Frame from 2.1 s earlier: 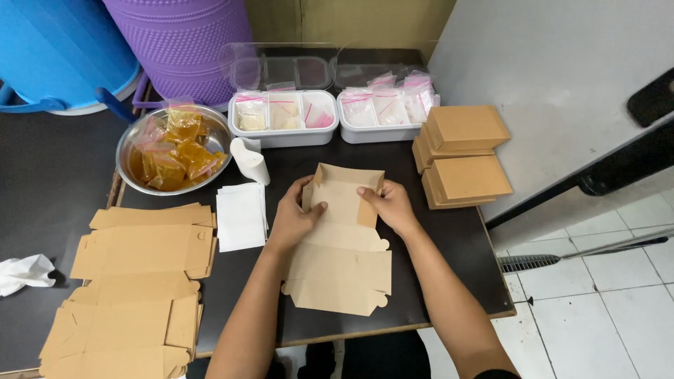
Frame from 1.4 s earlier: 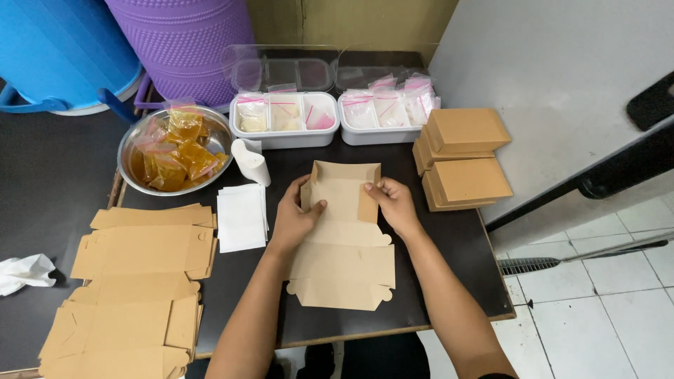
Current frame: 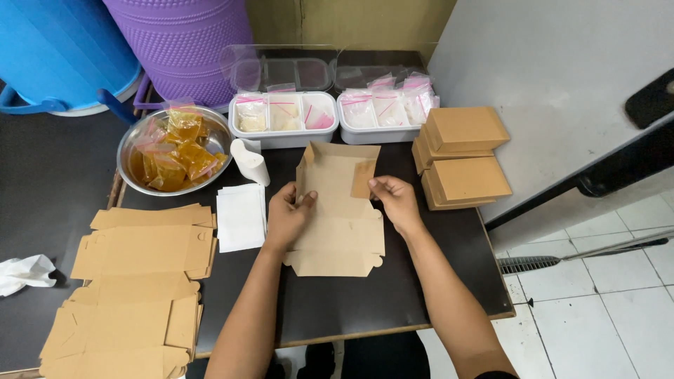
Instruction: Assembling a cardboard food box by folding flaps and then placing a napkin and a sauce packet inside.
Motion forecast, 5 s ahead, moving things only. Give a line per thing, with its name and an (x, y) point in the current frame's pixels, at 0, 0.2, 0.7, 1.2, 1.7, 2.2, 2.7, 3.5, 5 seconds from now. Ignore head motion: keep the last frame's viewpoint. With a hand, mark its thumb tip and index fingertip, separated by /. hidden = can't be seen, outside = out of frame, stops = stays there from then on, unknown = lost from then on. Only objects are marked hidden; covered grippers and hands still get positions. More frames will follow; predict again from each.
brown cardboard food box: (337, 211) (341, 210) (341, 205) (331, 197) (338, 204) (335, 207) (336, 211) (338, 202) (339, 208)
left hand: (312, 194)/(312, 192) (315, 197)/(313, 195) (316, 196)/(311, 206) (307, 187)/(304, 200) (314, 196)/(313, 201) (308, 191)/(306, 202) (317, 197)/(312, 211) (318, 198)/(321, 199) (325, 200)/(321, 186)
right hand: (370, 181)/(366, 182) (374, 179)/(371, 180) (370, 183)/(369, 183) (377, 182)/(370, 176) (363, 193)/(367, 195) (360, 206)/(364, 200) (355, 201)/(358, 202) (357, 196)/(363, 200) (357, 198)/(358, 196)

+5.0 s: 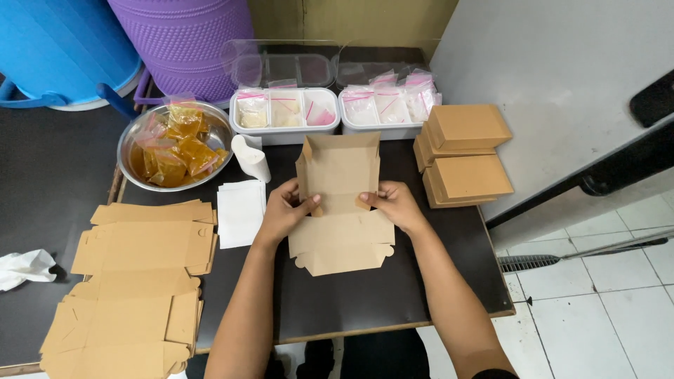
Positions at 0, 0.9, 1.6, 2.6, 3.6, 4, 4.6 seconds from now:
brown cardboard food box: (340, 205) (319, 192) (326, 201) (324, 194) (325, 195) stops
left hand: (326, 197)/(322, 183) (289, 171)/(286, 171) (301, 180)/(300, 182) (297, 179)/(296, 182) (302, 176)/(301, 184) (305, 181)/(303, 190) (311, 182)/(308, 189)
right hand: (358, 195)/(359, 193) (372, 186)/(358, 175) (353, 199)/(351, 201) (353, 220)/(359, 225) (356, 212)/(362, 221) (363, 236)/(369, 238) (353, 209)/(356, 219)

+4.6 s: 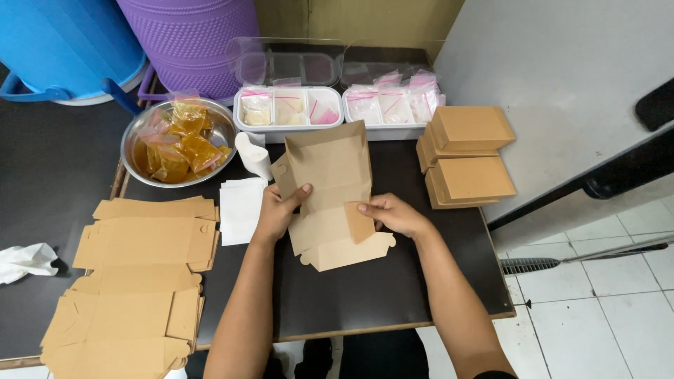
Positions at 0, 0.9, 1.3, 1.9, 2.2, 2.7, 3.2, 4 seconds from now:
brown cardboard food box: (333, 197) (348, 206) (368, 192) (368, 190) (371, 188) (378, 182) (369, 189) (367, 190)
left hand: (316, 180)/(312, 187) (328, 193)/(325, 178) (324, 199)/(341, 194) (343, 202)/(347, 204) (345, 209)/(348, 212) (347, 218)/(351, 215) (343, 209)/(348, 206) (341, 199)/(345, 199)
right hand: (356, 208)/(359, 218) (367, 183)/(373, 168) (385, 172)/(394, 163) (384, 170)/(394, 164) (389, 170)/(400, 165) (396, 167)/(407, 164) (386, 166)/(397, 163) (385, 169)/(394, 165)

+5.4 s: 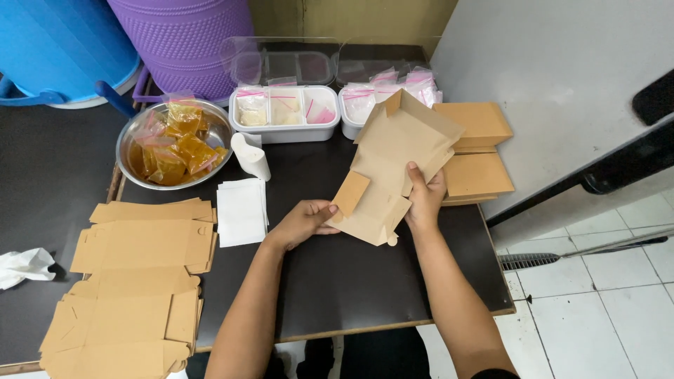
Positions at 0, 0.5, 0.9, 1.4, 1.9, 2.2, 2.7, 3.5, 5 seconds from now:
brown cardboard food box: (390, 171) (392, 168) (385, 175) (336, 198) (290, 174) (288, 173) (285, 167) (276, 164) (274, 165)
left hand: (340, 206)/(349, 211) (339, 212)/(348, 215) (332, 221)/(334, 195) (319, 182)/(317, 182) (268, 164)/(268, 166) (266, 166)/(270, 169) (261, 164)/(268, 167) (253, 165)/(259, 166) (254, 165)/(263, 166)
right hand: (410, 159)/(423, 158) (414, 157)/(426, 156) (402, 159)/(415, 157) (354, 192)/(360, 169) (350, 200)/(340, 198) (343, 200)/(338, 201) (348, 197)/(341, 201) (349, 198)/(343, 205) (343, 206)/(339, 218)

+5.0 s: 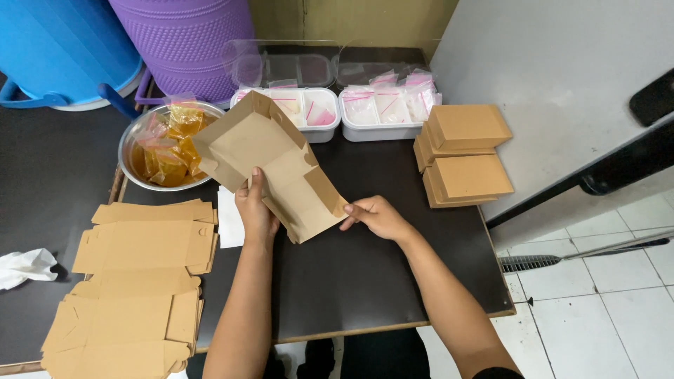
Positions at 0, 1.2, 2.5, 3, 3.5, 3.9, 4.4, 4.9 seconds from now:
brown cardboard food box: (275, 165) (281, 167) (322, 183) (319, 210) (336, 221) (344, 220) (341, 218) (339, 215)
left hand: (256, 165)/(264, 167) (260, 163)/(266, 165) (292, 177)/(288, 168) (292, 177)/(288, 170) (313, 183)/(307, 169) (318, 199)/(299, 176) (339, 200)/(342, 195) (351, 210)/(353, 206)
right hand: (343, 206)/(339, 218) (341, 213)/(347, 217) (361, 184)/(361, 169) (377, 178)/(369, 178) (357, 204)/(384, 183) (362, 192)/(387, 186) (345, 203)/(362, 200) (348, 215)/(360, 203)

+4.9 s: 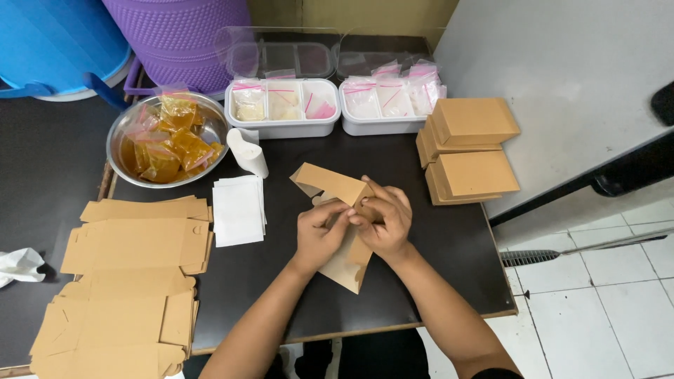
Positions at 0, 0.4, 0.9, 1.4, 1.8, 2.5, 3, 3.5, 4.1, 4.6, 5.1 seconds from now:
brown cardboard food box: (339, 216) (335, 214) (334, 215) (333, 216) (334, 214) (329, 215) (320, 218) (317, 216) (317, 219) (312, 211) (295, 195)
right hand: (348, 217)/(361, 203) (368, 200)/(364, 198) (371, 195)/(364, 199) (367, 193)/(364, 198) (356, 195)/(356, 195) (353, 202)/(354, 202) (356, 207)/(356, 205) (351, 207)/(352, 203) (345, 222)/(356, 200) (343, 218)/(361, 196) (347, 235)/(368, 187)

